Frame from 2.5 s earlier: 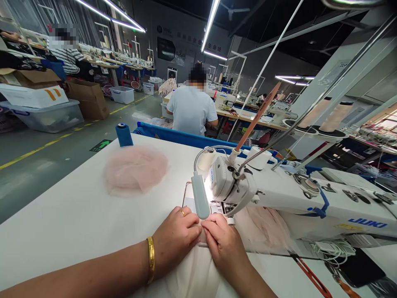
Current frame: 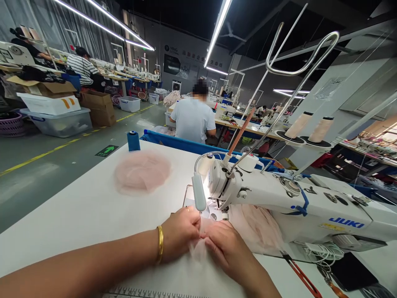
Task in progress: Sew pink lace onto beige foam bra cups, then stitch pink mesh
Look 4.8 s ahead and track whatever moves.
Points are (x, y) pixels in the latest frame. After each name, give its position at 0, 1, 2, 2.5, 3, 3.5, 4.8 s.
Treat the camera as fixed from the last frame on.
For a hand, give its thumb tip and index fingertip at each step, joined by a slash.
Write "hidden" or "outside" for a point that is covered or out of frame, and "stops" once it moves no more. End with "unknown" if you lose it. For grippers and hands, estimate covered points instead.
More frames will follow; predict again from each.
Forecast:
sheer pink mesh piece: (200, 241) (200, 229) (199, 226) (198, 223) (198, 220) (198, 216) (195, 234)
left hand: (202, 235)/(193, 242) (194, 222)/(196, 227) (189, 226)/(189, 233) (187, 227)/(187, 233) (192, 218)/(191, 226) (193, 213)/(192, 219) (188, 227)/(186, 231)
right hand: (208, 236)/(210, 248) (197, 241)/(196, 223) (204, 235)/(201, 234) (206, 231)/(198, 231) (206, 227)/(199, 226) (206, 225)/(198, 220) (213, 228)/(203, 232)

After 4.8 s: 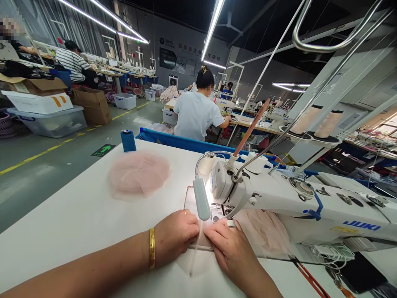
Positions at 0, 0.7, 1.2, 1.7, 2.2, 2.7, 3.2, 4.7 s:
sheer pink mesh piece: (198, 245) (202, 242) (199, 237) (205, 225) (204, 238) (203, 232) (196, 215) (195, 210)
left hand: (190, 236)/(189, 242) (196, 233)/(194, 238) (185, 248)/(199, 233) (207, 226)/(203, 225) (198, 239)/(196, 249) (195, 234)/(194, 244) (200, 221)/(199, 230) (194, 219)/(196, 216)
right hand: (218, 238)/(207, 241) (221, 240)/(204, 233) (207, 246)/(203, 248) (212, 226)/(206, 232) (210, 248)/(206, 257) (212, 240)/(207, 248) (209, 229)/(200, 227) (210, 228)/(200, 215)

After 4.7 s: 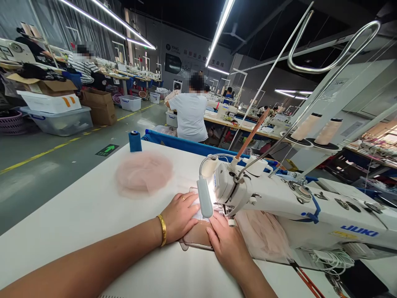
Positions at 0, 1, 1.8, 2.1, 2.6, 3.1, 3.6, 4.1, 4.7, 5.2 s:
sheer pink mesh piece: (197, 209) (186, 265) (198, 265) (197, 264) (198, 264) (198, 264) (198, 267) (201, 270) (201, 257) (206, 245)
left hand: (197, 218)/(198, 215) (185, 223)/(186, 227) (195, 225)/(209, 225) (197, 222)/(204, 229) (197, 222)/(205, 228) (196, 224)/(208, 224) (199, 237)/(202, 246) (197, 238)/(196, 238) (203, 232)/(198, 237) (202, 234)/(204, 225)
right hand: (212, 227)/(203, 214) outside/(194, 297) (210, 230)/(207, 236) (208, 231)/(207, 234) (211, 231)/(207, 232) (212, 230)/(208, 236) (215, 247)/(211, 253) (208, 232)/(212, 236) (213, 233)/(203, 232) (215, 224)/(204, 218)

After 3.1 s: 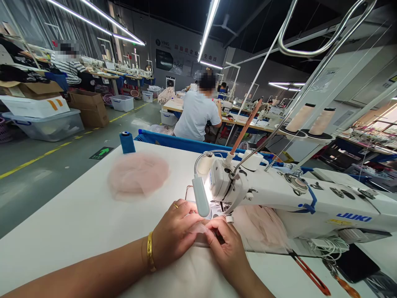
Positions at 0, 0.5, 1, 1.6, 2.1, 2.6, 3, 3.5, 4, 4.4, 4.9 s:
sheer pink mesh piece: (196, 265) (196, 270) (200, 270) (200, 257) (205, 244) (204, 238) (208, 224) (203, 231) (202, 230) (201, 229) (199, 225)
left hand: (193, 224)/(206, 224) (196, 238)/(199, 248) (196, 238)/(194, 238) (201, 231)/(196, 237) (201, 233)/(202, 224) (201, 231)/(199, 228) (190, 231)/(205, 224) (196, 230)/(197, 239) (195, 228)/(193, 236) (193, 224)/(191, 234) (193, 217)/(190, 226)
right hand: (209, 229)/(206, 235) (213, 247)/(209, 254) (207, 231)/(211, 235) (211, 231)/(201, 231) (213, 222)/(202, 217) (201, 248)/(201, 232) (215, 226)/(210, 237) (206, 249)/(207, 250) (205, 248)/(206, 243) (206, 243)/(201, 233) (206, 238)/(200, 227)

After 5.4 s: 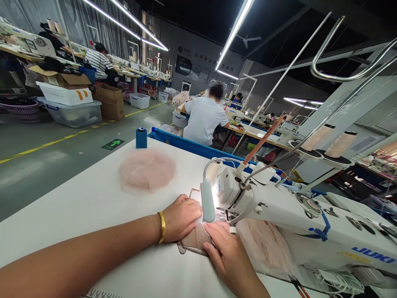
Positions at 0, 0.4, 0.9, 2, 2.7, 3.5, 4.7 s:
sheer pink mesh piece: (201, 225) (202, 229) (201, 223) (202, 223) (194, 205) (101, 230) hidden
left hand: (196, 223)/(196, 223) (197, 246)/(188, 236) (196, 242)/(189, 243) (189, 235)/(193, 238) (191, 228)/(192, 224) (123, 194)/(124, 194) unknown
right hand: (209, 243)/(202, 229) (215, 241)/(207, 232) (217, 243)/(204, 240) (216, 237)/(204, 227) (212, 237)/(202, 226) (114, 236)/(130, 221) (218, 297)/(214, 273)

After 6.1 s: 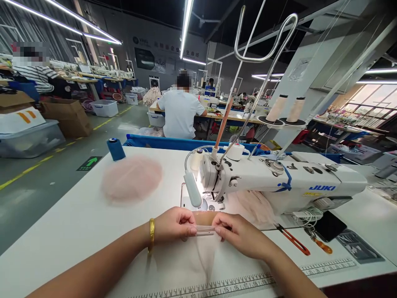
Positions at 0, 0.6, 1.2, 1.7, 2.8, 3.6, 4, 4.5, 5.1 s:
sheer pink mesh piece: (202, 252) (193, 249) (197, 250) (192, 248) (197, 249) (199, 248) (199, 249) (194, 247) (200, 263)
left hand: (200, 233)/(192, 230) (199, 221)/(189, 219) (199, 222)/(196, 229) (198, 232)/(194, 228) (200, 218)/(201, 224) (201, 223)/(198, 221) (202, 224)/(196, 224) (199, 228)/(195, 227) (204, 231)/(199, 229)
right hand: (215, 228)/(214, 231) (202, 227)/(201, 222) (200, 219)/(201, 223) (200, 224)/(200, 230) (203, 219)/(203, 221) (204, 219)/(203, 224) (203, 220)/(204, 225) (201, 223)/(202, 229) (204, 224)/(206, 231)

